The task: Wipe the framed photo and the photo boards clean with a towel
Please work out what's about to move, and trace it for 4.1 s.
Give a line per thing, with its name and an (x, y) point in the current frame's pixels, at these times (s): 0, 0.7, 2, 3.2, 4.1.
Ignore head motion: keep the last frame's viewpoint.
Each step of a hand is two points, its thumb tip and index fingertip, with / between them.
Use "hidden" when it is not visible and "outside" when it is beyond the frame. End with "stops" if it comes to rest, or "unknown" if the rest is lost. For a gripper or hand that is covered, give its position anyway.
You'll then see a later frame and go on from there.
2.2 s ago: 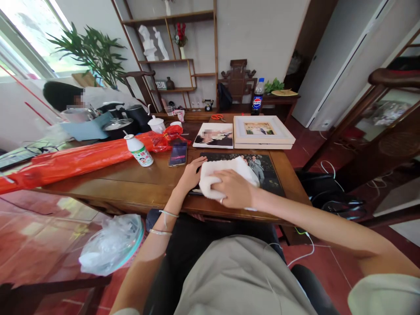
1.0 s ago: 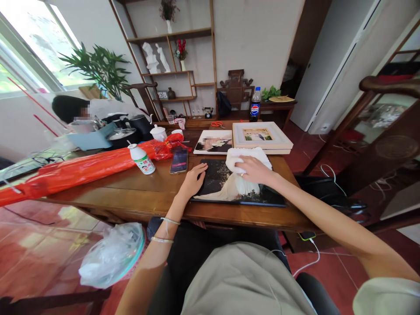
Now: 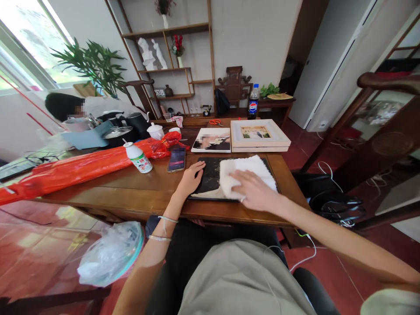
white towel: (247, 177) (274, 180) (241, 185) (245, 164) (223, 178)
right hand: (242, 197)/(231, 192) (261, 193)/(252, 185) (237, 205)/(228, 199) (227, 175)/(228, 171) (203, 194)/(205, 189)

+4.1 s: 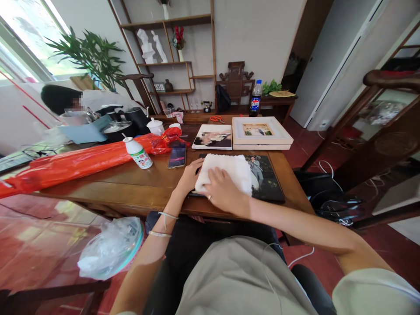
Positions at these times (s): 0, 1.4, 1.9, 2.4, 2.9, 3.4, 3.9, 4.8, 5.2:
white towel: (224, 175) (217, 151) (256, 158) (244, 178) (258, 168) (253, 163) (246, 188) (261, 174) (255, 173)
right hand: (204, 191)/(206, 186) (209, 158)/(204, 155) (251, 169)/(245, 166) (250, 196)/(234, 197) (255, 180)/(242, 176) (246, 176)/(235, 169) (238, 209)/(227, 201) (260, 188)/(246, 188) (252, 190)/(239, 187)

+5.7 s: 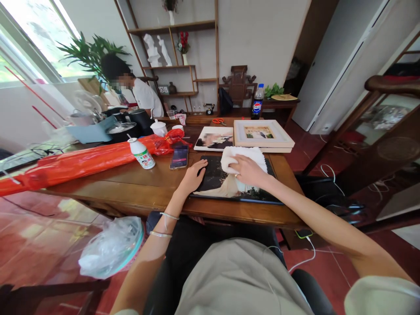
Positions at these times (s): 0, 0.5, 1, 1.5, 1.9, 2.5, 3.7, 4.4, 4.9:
white towel: (244, 162) (229, 182) (228, 175) (224, 181) (232, 168) (233, 156) (261, 182) (254, 187) (228, 158)
right hand: (237, 175)/(228, 168) (222, 202)/(213, 196) (217, 189)/(211, 186) (207, 193)/(206, 192) (221, 179)/(216, 174) (234, 167)/(224, 165) (259, 203)/(249, 199) (252, 211)/(241, 202) (219, 170)/(212, 164)

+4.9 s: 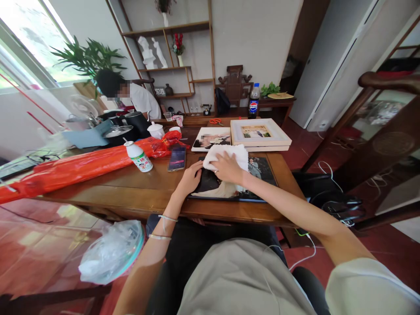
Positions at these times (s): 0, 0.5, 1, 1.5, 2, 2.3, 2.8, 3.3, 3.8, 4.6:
white towel: (226, 158) (238, 176) (214, 175) (219, 180) (358, 140) (318, 168) (345, 161) (254, 158) (266, 168) (267, 173)
dark wedding photo board with white back and stand: (234, 179) (234, 179) (234, 179) (236, 179) (274, 130) (260, 157) (237, 175) (237, 179) stops
left hand: (201, 170)/(209, 164) (202, 169)/(208, 163) (190, 159)/(191, 154) (184, 156)/(181, 151) (220, 171)/(214, 164) (207, 169)/(206, 168) (204, 161)/(201, 163) (212, 167)/(207, 169) unknown
right hand: (217, 171)/(210, 165) (230, 195)/(221, 187) (207, 193)/(200, 187) (205, 201)/(206, 199) (294, 142)/(328, 135) (294, 153)/(307, 146) (322, 172)/(352, 168) (270, 173)/(258, 171) (265, 178)/(251, 177) (267, 189)/(255, 185)

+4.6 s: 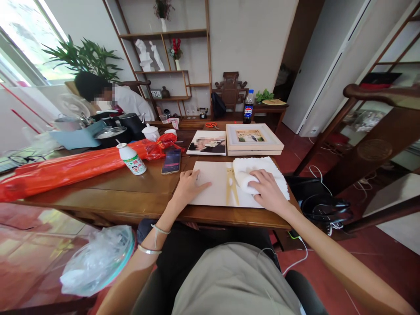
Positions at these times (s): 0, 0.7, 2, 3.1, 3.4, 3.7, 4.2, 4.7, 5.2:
white towel: (259, 177) (255, 165) (257, 177) (245, 195) (242, 182) (241, 166) (224, 171) (216, 192) (219, 189)
left hand: (209, 183)/(201, 172) (202, 173)/(205, 168) stops
right hand: (259, 192)/(247, 188) (253, 179)/(243, 177) (259, 191)/(252, 194) (241, 217)/(230, 212) (241, 197)/(228, 192) (233, 179)/(223, 174) (214, 187)/(207, 181) (201, 212)/(199, 204) (209, 204)/(203, 197)

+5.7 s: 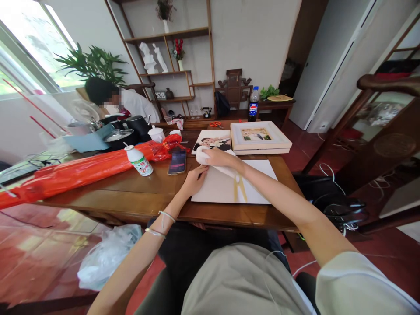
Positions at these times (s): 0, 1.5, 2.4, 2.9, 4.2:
white towel: (215, 157) (267, 179) (259, 182) (254, 162) (270, 184)
right hand: (207, 160)/(204, 157) (270, 193)/(257, 192) (264, 200)/(251, 199) (249, 173)/(243, 168) (264, 194)/(255, 194)

